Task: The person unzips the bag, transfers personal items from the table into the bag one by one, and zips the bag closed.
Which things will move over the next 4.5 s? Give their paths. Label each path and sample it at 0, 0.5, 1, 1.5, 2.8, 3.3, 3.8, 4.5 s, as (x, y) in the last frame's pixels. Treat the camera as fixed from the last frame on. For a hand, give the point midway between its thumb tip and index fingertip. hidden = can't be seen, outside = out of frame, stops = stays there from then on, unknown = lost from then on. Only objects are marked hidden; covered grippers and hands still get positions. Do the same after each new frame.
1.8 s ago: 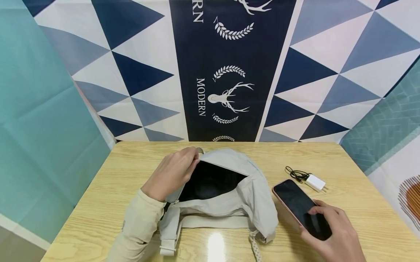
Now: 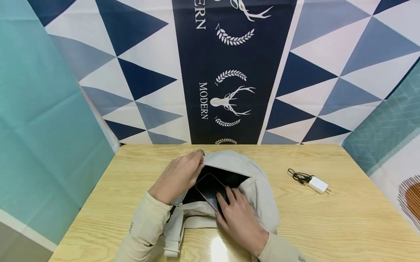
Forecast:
black smartphone in pink case: (213, 192) (216, 195) (211, 184) (211, 184) (209, 179) stops
right hand: (224, 203) (232, 211) (230, 203) (226, 223) (221, 216) (219, 207) (220, 219) (245, 198)

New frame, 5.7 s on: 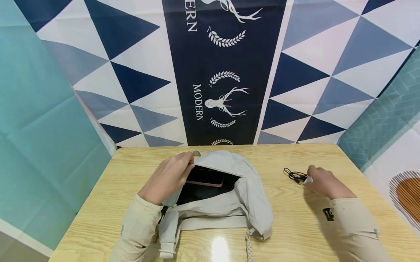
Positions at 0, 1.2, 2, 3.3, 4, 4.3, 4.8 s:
white charger with black cable: (308, 180) (284, 193) (222, 196) (214, 186) (204, 180) stops
right hand: (313, 178) (291, 197) (232, 203) (221, 206) (213, 207) (211, 219) (197, 237)

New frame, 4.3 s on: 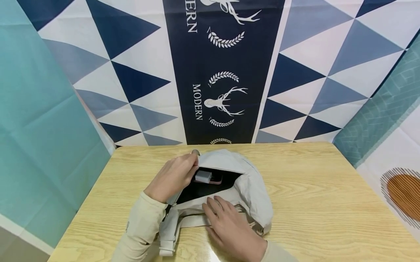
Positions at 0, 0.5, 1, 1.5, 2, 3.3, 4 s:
left hand: (204, 167) (196, 168) (165, 196) (162, 203) (173, 211) (180, 220) unknown
right hand: (211, 216) (198, 234) (177, 233) (174, 215) (176, 208) (214, 202) unknown

